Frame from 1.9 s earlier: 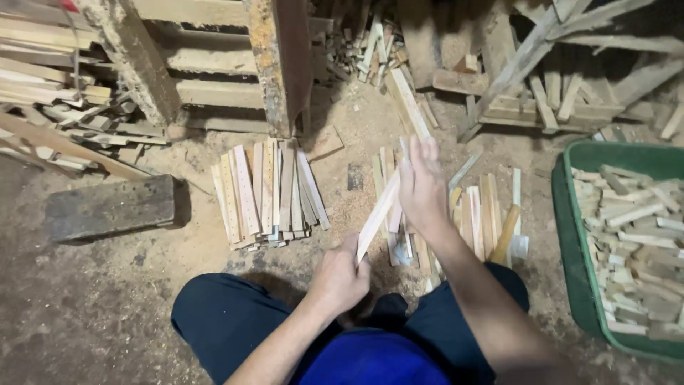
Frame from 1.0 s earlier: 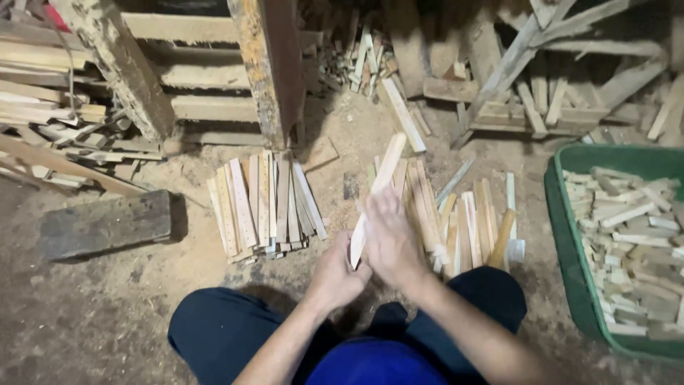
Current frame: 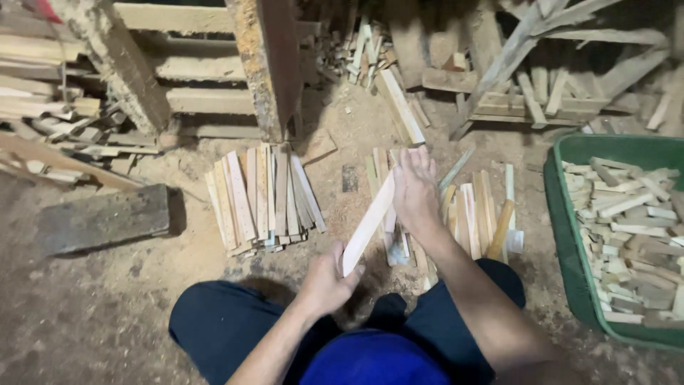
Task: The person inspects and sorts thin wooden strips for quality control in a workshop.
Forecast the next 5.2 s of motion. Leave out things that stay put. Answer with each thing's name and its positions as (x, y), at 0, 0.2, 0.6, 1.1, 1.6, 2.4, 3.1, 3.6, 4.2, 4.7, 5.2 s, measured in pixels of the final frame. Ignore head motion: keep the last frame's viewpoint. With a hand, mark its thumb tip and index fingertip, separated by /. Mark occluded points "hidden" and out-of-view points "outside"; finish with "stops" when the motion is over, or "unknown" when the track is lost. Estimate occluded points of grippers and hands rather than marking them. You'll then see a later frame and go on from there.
pale wooden strip with small holes: (374, 214) (377, 219) (379, 225) (380, 223) (382, 206) (381, 205) (383, 208) (369, 212) (390, 212) (432, 205) (458, 193)
left hand: (357, 273)/(354, 263) (352, 275)/(350, 264) (354, 276)/(350, 267) (365, 277)/(361, 263) (365, 264)/(363, 243) (356, 251)/(364, 234) (365, 266)/(366, 267) (351, 273)/(360, 259) (352, 270)/(358, 255) (380, 254)/(392, 230) (416, 250)/(415, 245)
right hand: (398, 172)/(403, 151) (384, 201)/(386, 181) (395, 179)/(391, 170) (389, 197)/(391, 182) (368, 244)/(364, 219) (388, 201)/(384, 183) (383, 206)/(382, 187) (379, 206)/(375, 181) (408, 196)/(404, 171) (491, 165)/(493, 142) (417, 234)/(421, 205)

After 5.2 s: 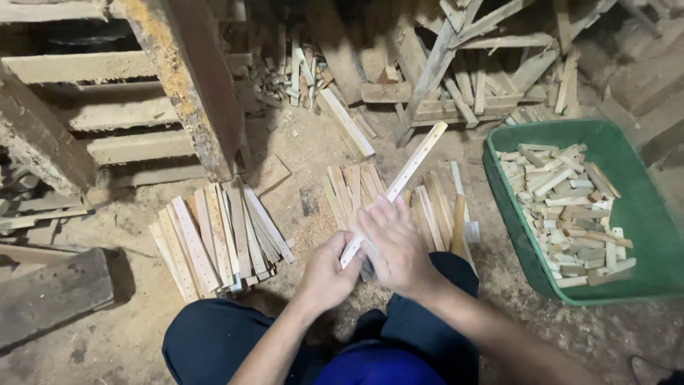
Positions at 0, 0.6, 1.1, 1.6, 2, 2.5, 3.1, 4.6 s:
pale wooden strip with small holes: (392, 194) (367, 189) (308, 203) (330, 210) (341, 215) (339, 211) (336, 219) (338, 241)
left hand: (364, 257)/(363, 252) (339, 267)/(343, 260) (289, 272)/(295, 270) (304, 278)/(306, 266) (315, 283)/(314, 274) (321, 277)/(315, 262) (326, 288)/(316, 282) (332, 303)/(328, 282)
right hand: (361, 241)/(358, 213) (335, 264)/(326, 231) (282, 240)/(275, 232) (327, 228)/(317, 206) (361, 193)/(346, 181) (332, 241)/(324, 221) (334, 238)/(324, 225) (367, 181)/(365, 159)

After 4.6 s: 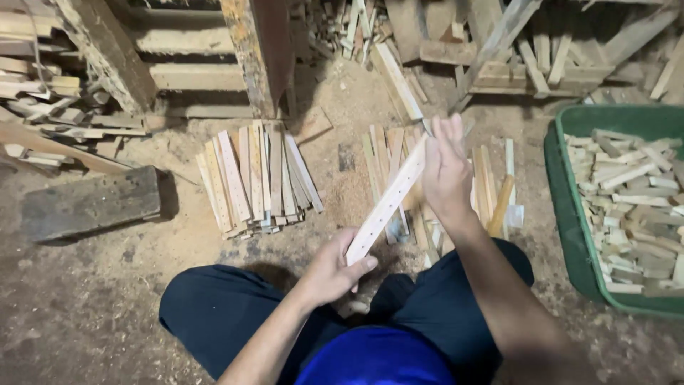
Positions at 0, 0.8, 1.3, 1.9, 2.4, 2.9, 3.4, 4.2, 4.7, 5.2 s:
pale wooden strip with small holes: (388, 203) (385, 204) (392, 201) (395, 189) (392, 179) (387, 178) (388, 198) (328, 173) (378, 180) (387, 196)
small gray piece of sandpaper: (430, 130) hidden hidden hidden hidden hidden hidden (378, 218) hidden hidden
left hand: (373, 263)/(371, 242) (365, 261)/(363, 250) (353, 254)/(356, 247) (340, 238)/(346, 224) (361, 233)/(352, 223) (360, 239)/(350, 227) (352, 248)/(346, 233) (380, 223)/(375, 212) (360, 250)/(359, 205) (365, 263)/(364, 223)
right hand: (430, 143)/(432, 119) (422, 151)/(424, 129) (398, 190)/(389, 170) (420, 156)/(417, 140) (366, 206)/(359, 187) (375, 206)/(360, 191) (421, 147)/(414, 129) (376, 208)/(364, 206) (373, 197)/(355, 183) (418, 142)/(413, 122)

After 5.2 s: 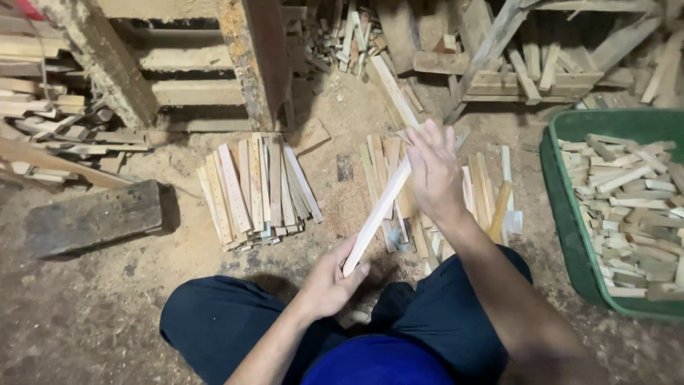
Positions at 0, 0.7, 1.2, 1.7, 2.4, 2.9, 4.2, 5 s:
pale wooden strip with small holes: (384, 204) (367, 193) (372, 193) (371, 202) (374, 208) (368, 200) (359, 206) (368, 212)
left hand: (363, 271)/(361, 231) (344, 231)/(362, 231) (346, 233)/(360, 257) (345, 230)/(364, 247) (371, 259)/(366, 258) (346, 234)/(373, 238) (337, 229)/(358, 264) (354, 247)/(358, 260)
right hand: (412, 151)/(406, 132) (359, 220)/(350, 203) (370, 168)/(365, 162) (370, 199)/(356, 187) (395, 168)/(392, 140) (363, 202)/(356, 195) (369, 205)/(369, 178) (384, 191)/(378, 167)

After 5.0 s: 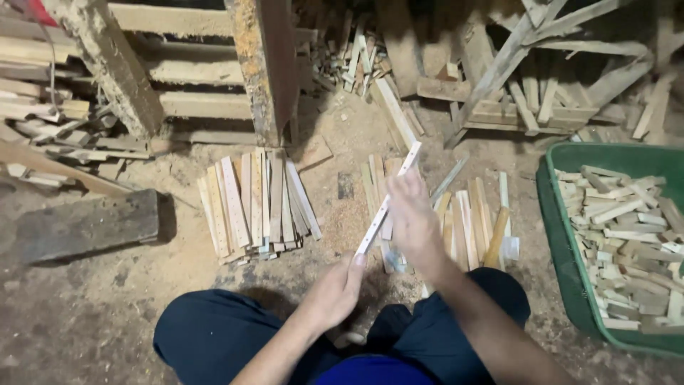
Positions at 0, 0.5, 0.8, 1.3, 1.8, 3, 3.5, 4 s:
pale wooden strip with small holes: (375, 226) (391, 217) (341, 220) (360, 177) (385, 209) (377, 236) stops
left hand: (360, 260)/(363, 274) (353, 276)/(356, 245) (282, 205)/(344, 196) (365, 231)/(357, 233) (369, 258)/(365, 256) (358, 254)/(373, 267) (352, 248)/(374, 271) (357, 250)/(367, 279)
right hand: (392, 206)/(388, 182) (443, 153)/(437, 136) (397, 194)/(395, 190) (416, 208)/(419, 185) (391, 172)/(385, 190) (404, 189)/(397, 165) (408, 183)/(398, 166) (392, 220)/(396, 192)

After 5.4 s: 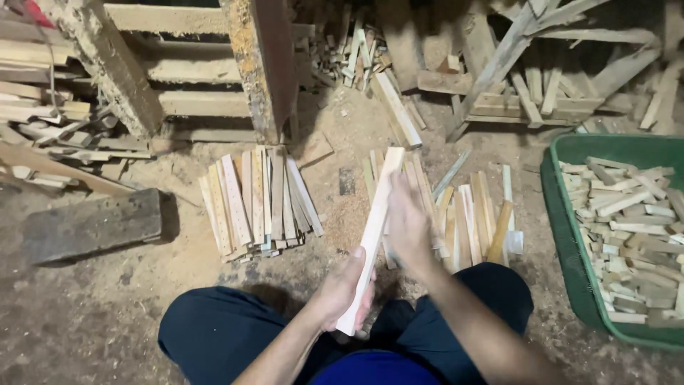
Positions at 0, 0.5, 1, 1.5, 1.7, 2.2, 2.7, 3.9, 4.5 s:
pale wooden strip with small holes: (371, 240) (298, 221) (367, 224) (387, 205) (386, 203) (381, 206) (374, 207) (383, 207) (374, 215)
small gray piece of sandpaper: hidden (378, 221) (426, 194) hidden hidden hidden hidden hidden hidden
left hand: (356, 250)/(373, 279) (345, 212)/(338, 209) (320, 258)/(316, 246) (361, 258)/(354, 259) (356, 257)/(354, 257) (354, 260)/(345, 252) (364, 267)/(357, 255) (346, 261)/(346, 244) (344, 253)/(330, 248)
right hand: (392, 196)/(391, 174) (394, 204)/(385, 195) (436, 175)/(436, 175) (391, 208)/(382, 192) (379, 211)/(370, 198) (412, 174)/(407, 158) (361, 242)/(340, 220) (359, 236)/(348, 222) (394, 196)/(386, 174)

